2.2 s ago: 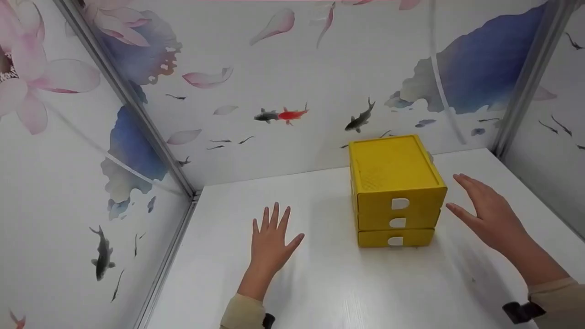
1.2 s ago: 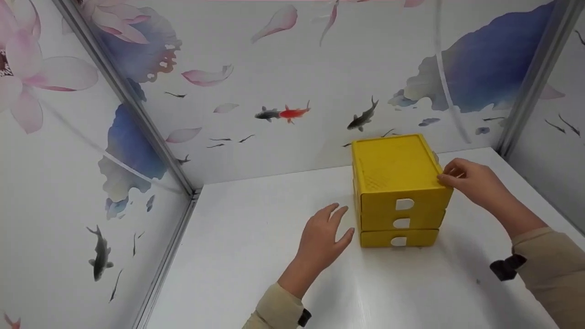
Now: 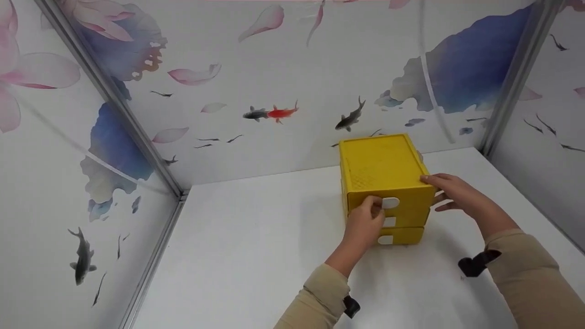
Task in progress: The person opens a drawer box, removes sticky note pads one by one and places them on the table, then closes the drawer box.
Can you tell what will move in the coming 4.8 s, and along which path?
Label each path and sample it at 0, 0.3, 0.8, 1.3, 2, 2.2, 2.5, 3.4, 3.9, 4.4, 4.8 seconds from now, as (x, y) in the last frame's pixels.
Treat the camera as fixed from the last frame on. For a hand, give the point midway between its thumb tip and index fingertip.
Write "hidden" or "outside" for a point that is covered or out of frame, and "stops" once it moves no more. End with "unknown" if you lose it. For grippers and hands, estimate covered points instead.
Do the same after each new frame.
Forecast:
yellow drawer with white handle: (390, 201) (389, 200) (388, 200) (388, 201) (391, 204) (391, 206) (392, 207) (394, 213) stops
left hand: (388, 208) (387, 206) (387, 207) (387, 205) (389, 209) (390, 213) (390, 220) (391, 236) (393, 244) (396, 250) (394, 248)
right hand: (426, 180) (424, 179) (423, 179) (423, 178) (422, 178) (422, 176) (421, 177) (418, 179) (418, 178) (418, 177) (415, 173)

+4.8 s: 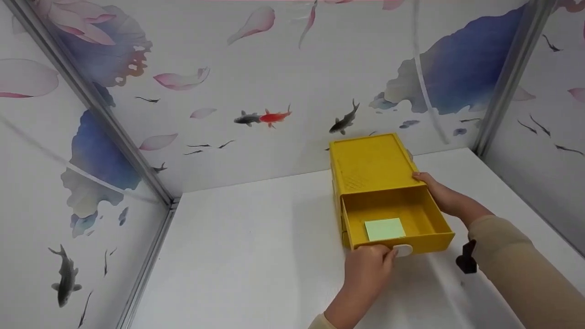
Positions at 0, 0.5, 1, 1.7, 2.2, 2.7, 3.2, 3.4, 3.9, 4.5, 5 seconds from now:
green sticky note pad: (385, 228) (385, 228) (385, 228) (385, 228) (385, 228) (385, 228) (400, 254) (400, 254) (400, 253) (401, 257) (392, 242)
left hand: (396, 258) (400, 266) (402, 276) (400, 291) (402, 270) (392, 251) (395, 254) (396, 251) (393, 240) (392, 247) (386, 223)

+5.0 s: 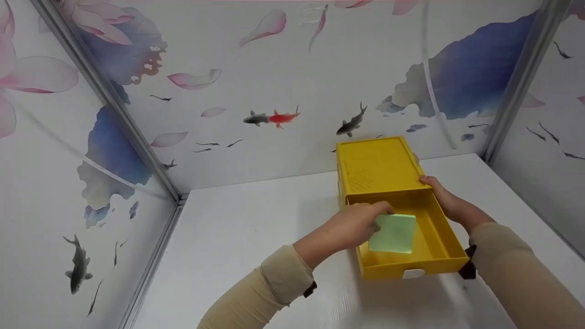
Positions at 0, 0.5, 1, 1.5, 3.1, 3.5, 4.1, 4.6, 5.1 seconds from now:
green sticky note pad: (392, 233) (363, 222) (327, 213) (299, 213) (293, 232) stops
left hand: (390, 223) (360, 211) (325, 204) (299, 205) (288, 236) (285, 239) (280, 233) (290, 227) (314, 223)

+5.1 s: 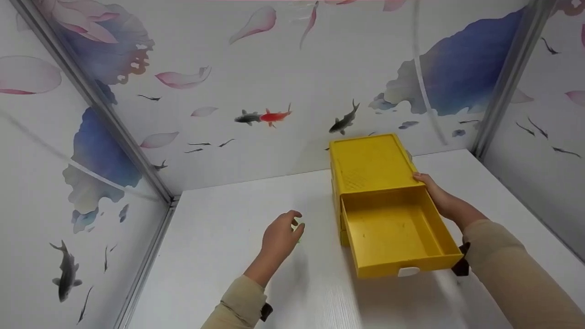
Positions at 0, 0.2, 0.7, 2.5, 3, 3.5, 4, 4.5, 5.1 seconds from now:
yellow drawer with white handle: (399, 230) (399, 230) (399, 230) (394, 221) (391, 217) (388, 211) (386, 208) (382, 204) (382, 202)
left hand: (308, 222) (318, 222) (350, 233) (365, 228) (357, 211) (355, 202) (356, 199) (352, 194) (350, 187)

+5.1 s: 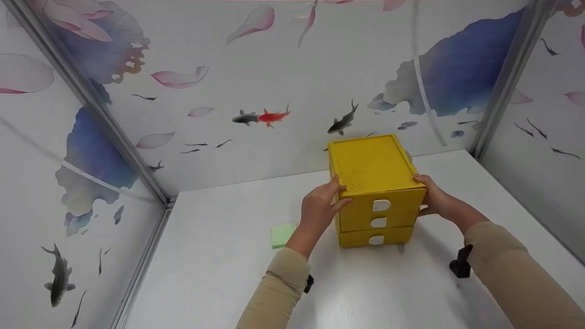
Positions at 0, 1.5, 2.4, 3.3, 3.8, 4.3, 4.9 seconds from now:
yellow drawer box: (376, 184) (369, 174) stops
yellow drawer with white handle: (381, 204) (373, 190) stops
yellow drawer with white handle: (378, 221) (378, 221) (371, 208) (374, 209) (375, 213) (376, 214) (378, 218)
left hand: (350, 188) (345, 178) (372, 212) (371, 213) (373, 219) (373, 223) (372, 229)
right hand: (412, 181) (405, 169) stops

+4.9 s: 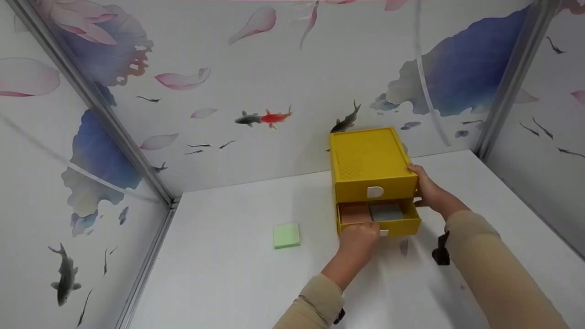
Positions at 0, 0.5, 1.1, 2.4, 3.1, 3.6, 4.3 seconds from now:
yellow drawer with white handle: (378, 219) (379, 223) (380, 227) (382, 233) stops
left hand: (374, 230) (375, 237) (379, 244) (384, 261) (385, 265) (385, 266) (389, 264)

